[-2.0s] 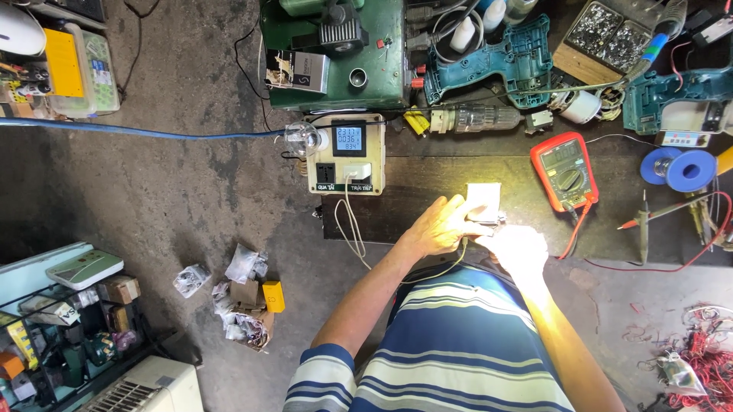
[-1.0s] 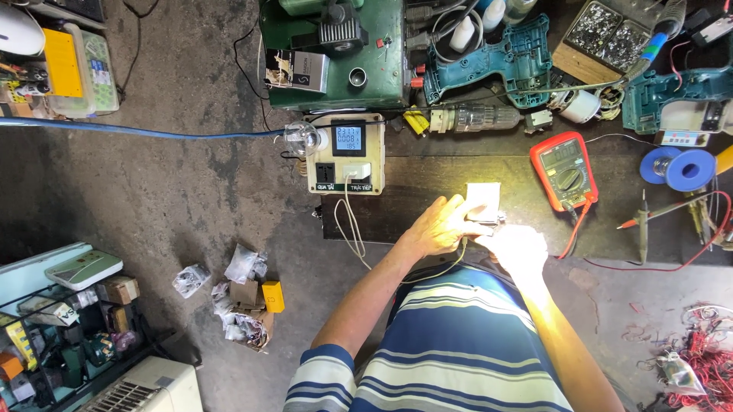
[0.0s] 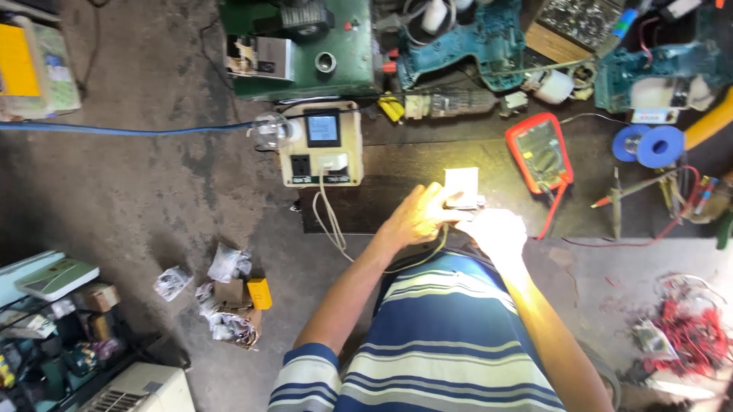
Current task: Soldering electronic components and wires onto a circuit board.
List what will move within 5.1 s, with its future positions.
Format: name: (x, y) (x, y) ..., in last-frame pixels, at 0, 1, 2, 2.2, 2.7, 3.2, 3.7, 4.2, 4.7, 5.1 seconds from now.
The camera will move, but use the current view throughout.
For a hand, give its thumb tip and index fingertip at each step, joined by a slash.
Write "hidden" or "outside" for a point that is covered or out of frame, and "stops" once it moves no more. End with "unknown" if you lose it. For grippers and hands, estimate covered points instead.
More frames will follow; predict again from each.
left hand: (448, 220)/(465, 222) (432, 240)/(434, 238) (430, 243)/(435, 238) (429, 244)/(437, 238) (431, 242)/(436, 236) (434, 246)/(438, 237) (434, 250)/(438, 238) (433, 250)/(437, 237) (433, 251)/(435, 239) (435, 260)/(434, 254)
right hand: (476, 224)/(482, 224) (456, 226)/(480, 228) (478, 224)/(482, 227) (479, 225)/(482, 227) (463, 223)/(480, 230) (478, 230)/(482, 230) (481, 225)/(483, 226) (471, 225)/(481, 231) (498, 235)/(515, 247) (456, 221)/(480, 240)

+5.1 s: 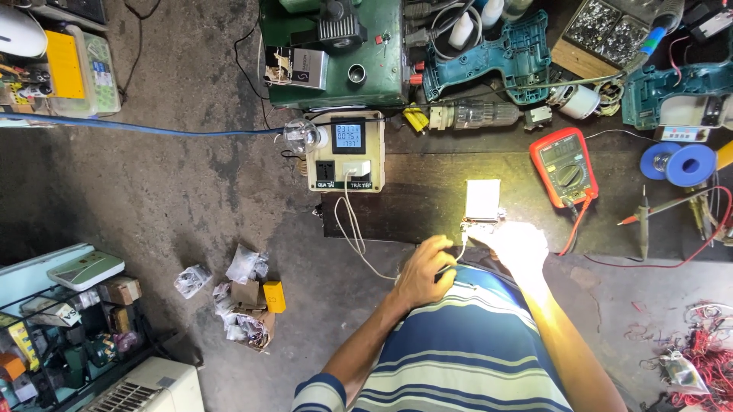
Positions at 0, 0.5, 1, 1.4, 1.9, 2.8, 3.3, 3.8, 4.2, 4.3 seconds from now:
left hand: (453, 271)/(452, 264) (406, 310)/(413, 308) (398, 354)/(408, 327) (424, 391)/(422, 330) (415, 392)/(423, 326) (401, 365)/(425, 316) (456, 269)/(460, 260) stops
right hand: (476, 233)/(500, 253) (469, 235)/(501, 252) (468, 234)/(500, 254) (470, 237)/(504, 253) (475, 240)/(509, 241) (470, 236)/(502, 248) (474, 231)/(501, 247) (477, 229)/(494, 242) stops

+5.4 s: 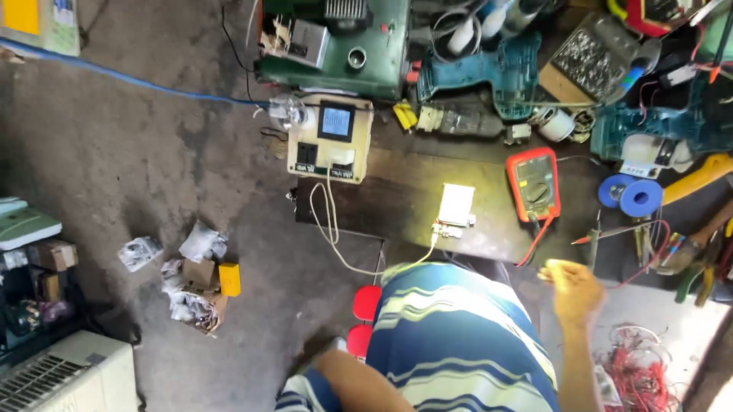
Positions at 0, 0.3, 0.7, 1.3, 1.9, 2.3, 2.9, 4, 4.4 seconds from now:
black multimeter test probe: (593, 247) (593, 247) (595, 251) (498, 270) (467, 258) (464, 257) (464, 256) (470, 245) (468, 244)
left hand: (520, 404)/(551, 396) (545, 385)/(574, 374) (479, 223)/(503, 174) (463, 205)/(469, 177) (431, 249)/(426, 239) (440, 249)/(431, 239) (437, 239)/(431, 242) (435, 243)/(431, 240) (435, 245)/(432, 240)
right hand: (551, 262)/(550, 262) (588, 252)/(612, 250) (593, 256)/(599, 251) (506, 284)/(508, 272) (482, 272)/(485, 258) (480, 267)/(482, 254) (479, 263)/(484, 260) (474, 251)/(484, 256) (473, 250)/(482, 254)

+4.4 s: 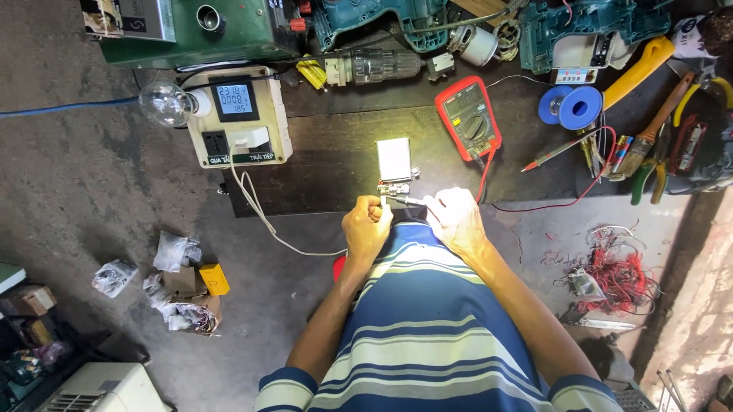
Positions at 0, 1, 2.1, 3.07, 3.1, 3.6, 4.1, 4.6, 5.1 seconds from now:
left hand: (385, 209)/(380, 205) (385, 210)/(374, 205) (375, 189)/(374, 188) stops
right hand: (421, 206)/(431, 208) (425, 216)/(433, 193) (427, 189)/(437, 177) (426, 189)/(435, 177) (426, 188)/(435, 177) (408, 194)/(430, 175) (388, 192)/(436, 141) (387, 197)/(434, 133) (387, 196)/(435, 132)

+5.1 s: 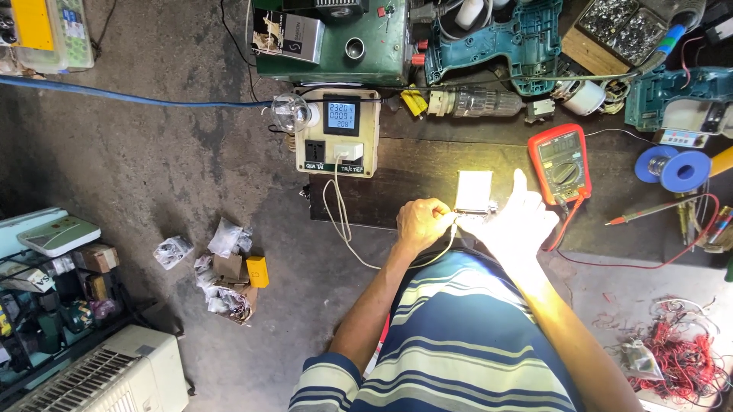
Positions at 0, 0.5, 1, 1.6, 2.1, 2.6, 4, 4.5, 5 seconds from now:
black multimeter test probe: hidden hidden hidden hidden (480, 230) (488, 235) (496, 238) stops
left hand: (444, 215)/(449, 214) (446, 216)/(449, 215) (447, 216)/(449, 215) (446, 215)/(449, 216) (443, 213)/(446, 212) (442, 222)/(442, 213) (430, 240)/(437, 230) (392, 357)/(408, 322) (427, 379)/(423, 324)
right hand: (461, 226)/(521, 173) (460, 227)/(520, 171) (461, 224)/(518, 169) (461, 224)/(517, 169) (476, 221)/(531, 176) (497, 236)/(518, 202) (543, 262)/(557, 247) (561, 325)/(549, 322) (553, 308)/(546, 304)

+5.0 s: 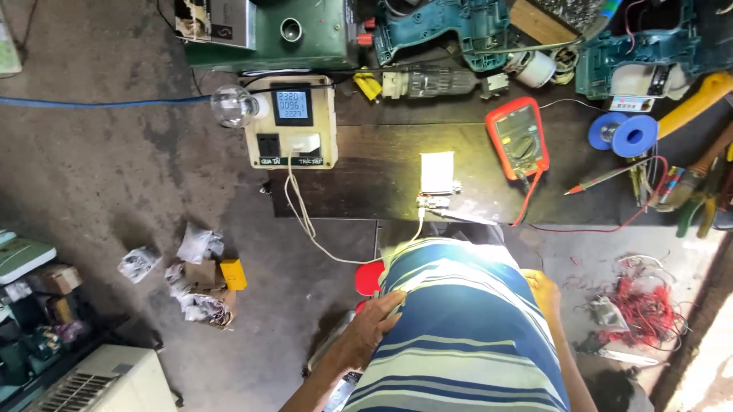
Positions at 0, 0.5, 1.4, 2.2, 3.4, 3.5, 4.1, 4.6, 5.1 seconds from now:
black multimeter test probe: (467, 217) (467, 217) (467, 217) (452, 218) (466, 225) (471, 226) (462, 228) (448, 223) (446, 222)
left hand: (410, 366)/(400, 313) (407, 350)/(405, 314) (420, 221)/(421, 198) (423, 214)/(426, 204) stops
right hand: (526, 279)/(520, 275) (524, 277)/(520, 273) (492, 244)/(492, 236) (454, 225)/(455, 212) (488, 221)/(491, 211) (501, 211)/(509, 201) (478, 209)/(475, 210) (449, 225)/(449, 214) (451, 225)/(446, 216)

